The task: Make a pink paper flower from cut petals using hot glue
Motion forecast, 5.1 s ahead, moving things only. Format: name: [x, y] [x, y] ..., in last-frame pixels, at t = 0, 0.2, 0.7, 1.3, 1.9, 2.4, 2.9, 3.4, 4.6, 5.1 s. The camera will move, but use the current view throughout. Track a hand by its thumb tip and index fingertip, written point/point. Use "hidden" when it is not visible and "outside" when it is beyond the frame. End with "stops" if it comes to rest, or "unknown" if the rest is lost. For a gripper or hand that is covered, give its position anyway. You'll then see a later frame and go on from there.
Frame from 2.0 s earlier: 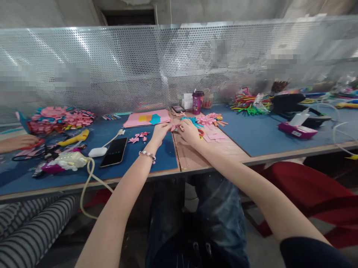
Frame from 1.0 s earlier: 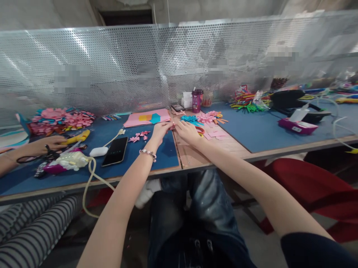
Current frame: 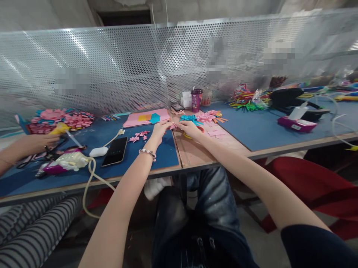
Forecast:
left hand: [172, 124]/[173, 125] [172, 124]/[173, 125] [173, 123]/[174, 125] [174, 124]/[174, 126] [174, 124]/[175, 126] [177, 128]/[177, 129] [174, 126]/[173, 127] [175, 127]/[174, 127] [178, 129]/[178, 130] [177, 127]/[178, 128]
right hand: [175, 124]/[175, 130] [174, 125]/[176, 130] [175, 125]/[175, 129] [175, 126]/[176, 129] [175, 123]/[177, 128] [177, 124]/[180, 128] [175, 128]/[176, 125] [177, 127]/[176, 126] [178, 127]/[178, 123] [177, 125]/[177, 126]

